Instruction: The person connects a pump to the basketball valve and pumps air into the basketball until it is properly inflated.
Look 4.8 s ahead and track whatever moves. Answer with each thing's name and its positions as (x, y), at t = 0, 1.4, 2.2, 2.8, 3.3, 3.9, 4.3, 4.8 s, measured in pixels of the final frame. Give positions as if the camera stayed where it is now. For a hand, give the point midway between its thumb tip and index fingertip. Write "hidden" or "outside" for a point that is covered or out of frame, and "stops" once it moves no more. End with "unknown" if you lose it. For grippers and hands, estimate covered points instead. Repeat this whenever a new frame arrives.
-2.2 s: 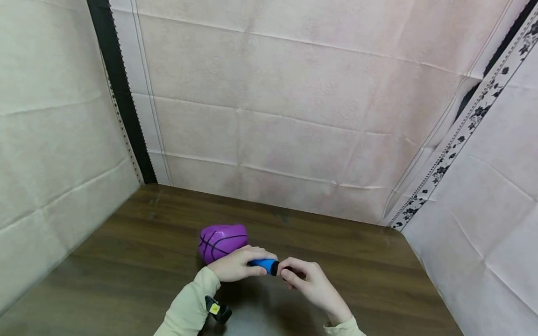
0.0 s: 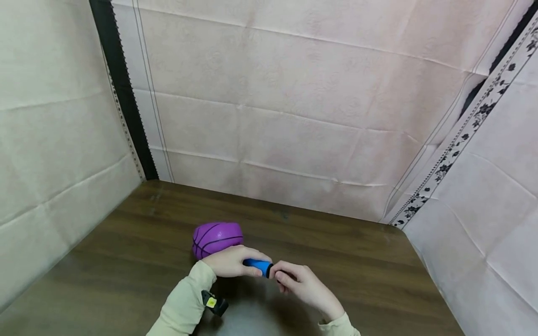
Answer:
blue and black hand pump: (261, 267) (258, 265) (260, 261) (257, 264) (253, 258) (255, 266) (250, 256) (260, 261)
left hand: (266, 268) (263, 265) (266, 263) (262, 265) (259, 259) (262, 268) (256, 257) (265, 263)
right hand: (270, 277) (269, 276) (277, 271) (275, 278) (290, 275) (267, 282) (294, 278) (273, 268)

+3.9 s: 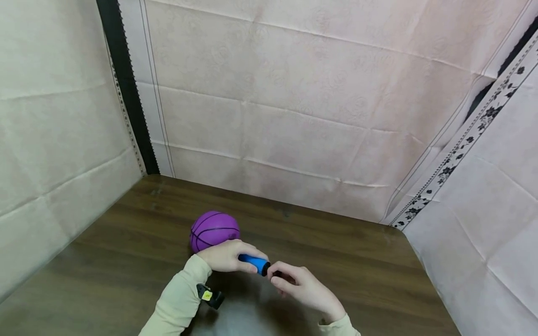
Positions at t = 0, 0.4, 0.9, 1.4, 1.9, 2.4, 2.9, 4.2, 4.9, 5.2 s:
blue and black hand pump: (256, 264) (252, 254) (261, 259) (259, 263) (251, 255) (258, 263) (253, 258) (257, 264) stops
left hand: (263, 266) (257, 255) (266, 261) (263, 265) (257, 255) (265, 266) (258, 259) (261, 264) (263, 263) (264, 268)
right hand: (268, 280) (296, 277) (274, 267) (273, 279) (301, 277) (271, 274) (281, 277) (277, 280) (280, 273) (266, 277)

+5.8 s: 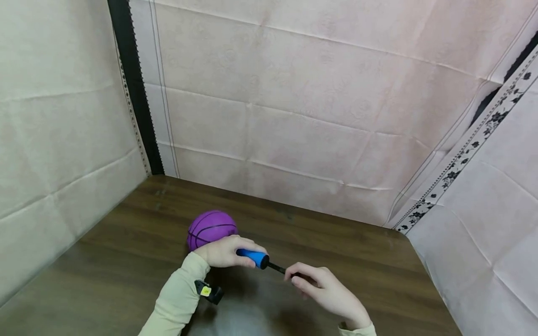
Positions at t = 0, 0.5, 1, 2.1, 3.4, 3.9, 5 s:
blue and black hand pump: (256, 258) (257, 256) (266, 267) (261, 258) (260, 257) (266, 267) (255, 258)
left hand: (261, 259) (262, 258) (271, 271) (265, 259) (265, 258) (272, 271) (260, 259)
right hand: (287, 281) (291, 276) (274, 281) (288, 275) (305, 275) (276, 275) (304, 287)

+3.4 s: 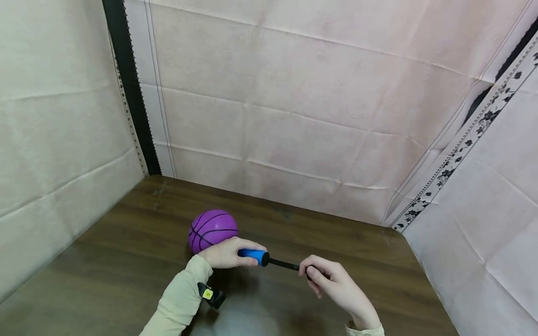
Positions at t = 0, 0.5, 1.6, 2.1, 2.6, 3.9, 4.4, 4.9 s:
blue and black hand pump: (256, 256) (263, 266) (251, 257) (261, 264) (259, 265) (256, 265) (245, 251) (255, 260)
left hand: (262, 257) (269, 269) (257, 258) (265, 267) (263, 268) (262, 269) (250, 253) (261, 261)
right hand: (301, 273) (273, 273) (301, 284) (274, 277) (273, 280) (266, 281) (292, 282) (282, 275)

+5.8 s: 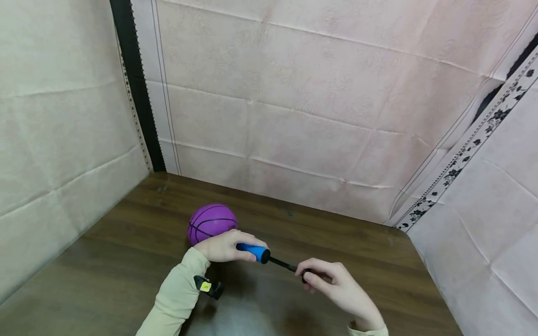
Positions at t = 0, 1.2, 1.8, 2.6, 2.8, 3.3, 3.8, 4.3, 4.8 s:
purple mini basketball: (213, 227) (225, 237) (219, 234) (222, 235) (218, 233) (214, 231) (223, 235) (222, 235) (214, 232)
blue and black hand pump: (256, 252) (271, 261) (264, 252) (268, 261) (261, 251) (256, 247) (270, 261) (267, 260) (256, 248)
left hand: (263, 254) (275, 263) (269, 254) (271, 262) (266, 253) (262, 248) (275, 263) (272, 263) (260, 248)
right hand: (298, 276) (292, 271) (303, 269) (286, 275) (304, 272) (298, 267) (280, 273) (288, 281) (304, 274)

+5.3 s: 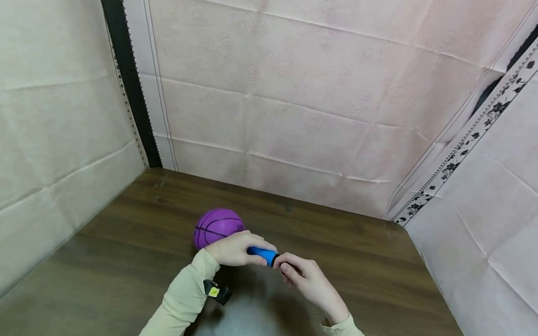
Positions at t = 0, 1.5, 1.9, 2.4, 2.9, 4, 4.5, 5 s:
purple mini basketball: (219, 231) (220, 230) (213, 227) (209, 225) (220, 229) (206, 225) (217, 229) (217, 229)
blue and black hand pump: (266, 256) (267, 253) (255, 240) (251, 238) (266, 250) (247, 238) (263, 250) (262, 251)
left hand: (271, 259) (272, 255) (260, 242) (256, 240) (271, 253) (253, 240) (268, 252) (266, 252)
right hand: (275, 269) (278, 263) (300, 260) (298, 260) (277, 259) (295, 265) (273, 260) (280, 267)

